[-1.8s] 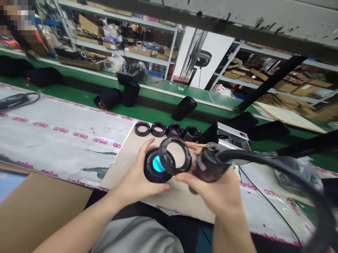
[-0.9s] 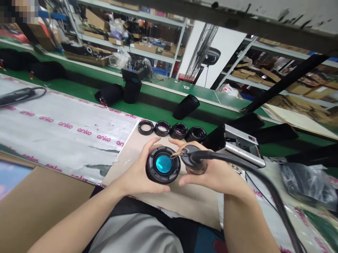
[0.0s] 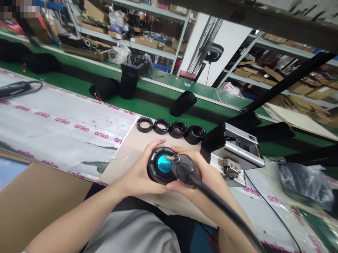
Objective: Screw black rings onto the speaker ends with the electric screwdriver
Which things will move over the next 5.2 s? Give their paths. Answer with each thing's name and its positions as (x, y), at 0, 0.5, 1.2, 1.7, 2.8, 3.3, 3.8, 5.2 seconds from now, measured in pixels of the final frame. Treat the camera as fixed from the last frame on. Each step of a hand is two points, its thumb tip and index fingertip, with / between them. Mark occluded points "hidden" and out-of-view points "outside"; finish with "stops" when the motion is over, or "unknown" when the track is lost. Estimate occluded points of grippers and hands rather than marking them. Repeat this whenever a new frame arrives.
black electric screwdriver: (185, 169) (182, 172) outside outside hidden hidden hidden hidden
black cylindrical speaker with blue end: (163, 165) (163, 165) (163, 165) (210, 184) (210, 183) (212, 183) (210, 183) (208, 178)
black plastic ring: (164, 164) (163, 164) (163, 164) (210, 182) (210, 182) (212, 181) (211, 181) (209, 177)
left hand: (172, 191)/(164, 141) (170, 188)/(160, 143) (171, 179)/(164, 146) (216, 199)/(213, 164) (217, 201)/(214, 164) (219, 201)/(217, 164) (218, 201)/(215, 164) (224, 203)/(218, 164)
right hand: (167, 182)/(173, 153) (164, 183)/(173, 160) outside/(319, 167) outside/(329, 160) unknown

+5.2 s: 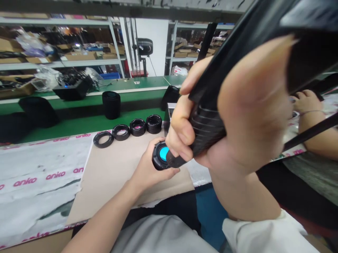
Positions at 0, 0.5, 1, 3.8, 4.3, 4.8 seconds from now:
black electric screwdriver: hidden hidden (268, 75) hidden hidden (114, 121)
black cylindrical speaker with blue end: (163, 156) (164, 156) (166, 157) (73, 115) (61, 120) (61, 120)
black cylindrical speaker with blue end: (39, 112) (39, 112) (39, 112) (39, 112) (27, 122) (12, 134)
left hand: (179, 168)/(167, 141) (182, 166)/(165, 134) (177, 170)/(165, 141) (65, 104)/(57, 103) unknown

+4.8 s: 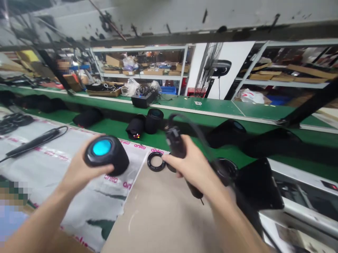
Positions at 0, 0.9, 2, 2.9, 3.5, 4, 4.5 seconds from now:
black electric screwdriver: (182, 158) hidden outside outside outside outside hidden
black cylindrical speaker with blue end: (107, 155) (153, 218) (179, 250) outside outside outside (180, 244)
black plastic ring: (156, 161) hidden outside outside outside outside outside
left hand: (115, 161)/(102, 136) outside/(149, 194) outside/(187, 216) outside/(187, 216) outside/(186, 220) outside/(181, 223) outside/(189, 214)

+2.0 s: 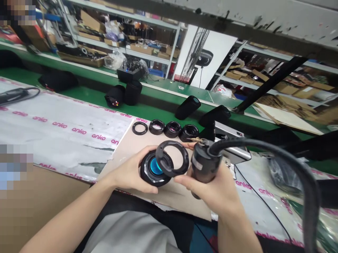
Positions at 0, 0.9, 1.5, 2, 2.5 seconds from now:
black electric screwdriver: (204, 165) (183, 175) (179, 169) (176, 171) outside
black plastic ring: (172, 158) (160, 168) (157, 170) (156, 171) (159, 164)
left hand: (157, 194)/(162, 148) (163, 198)/(162, 145) (161, 199)/(161, 147) (163, 207)/(158, 149) (169, 177)/(163, 146)
right hand: (171, 174)/(183, 148) (156, 183)/(169, 155) (159, 184)/(165, 156) (158, 187)/(163, 157) (260, 144)/(247, 134)

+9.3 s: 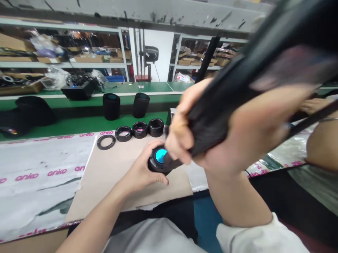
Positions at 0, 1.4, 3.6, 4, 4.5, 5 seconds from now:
black electric screwdriver: (238, 95) hidden (148, 91) (102, 139) (121, 145) (163, 165)
black cylindrical speaker with blue end: (160, 159) (163, 157) (67, 117) stops
black cylindrical speaker with blue end: (37, 112) (37, 112) (6, 107) (25, 151) (12, 177) (64, 171)
black plastic ring: (106, 142) (106, 142) (106, 142) (104, 140) (101, 138) (146, 160)
left hand: (173, 184)/(165, 143) (172, 170)/(155, 133) (29, 101)/outside (65, 170)/(36, 144) (104, 184)/(83, 154) (134, 188)/(125, 153)

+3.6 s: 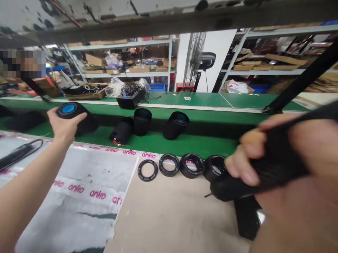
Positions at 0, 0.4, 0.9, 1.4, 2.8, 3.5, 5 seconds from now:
black electric screwdriver: (280, 155) (143, 169) (173, 206) outside outside outside outside
black cylindrical speaker with blue end: (77, 117) (59, 228) hidden hidden hidden hidden hidden
black plastic ring: (148, 170) (147, 173) (147, 179) outside outside outside outside
left hand: (92, 114)/(62, 108) (100, 227)/(81, 182) outside/(123, 202) outside/(184, 241) outside/(172, 236) outside/(176, 222) outside/(187, 249)
right hand: (281, 116)/(266, 135) (145, 179)/(145, 162) (145, 197)/(153, 173) outside outside outside outside

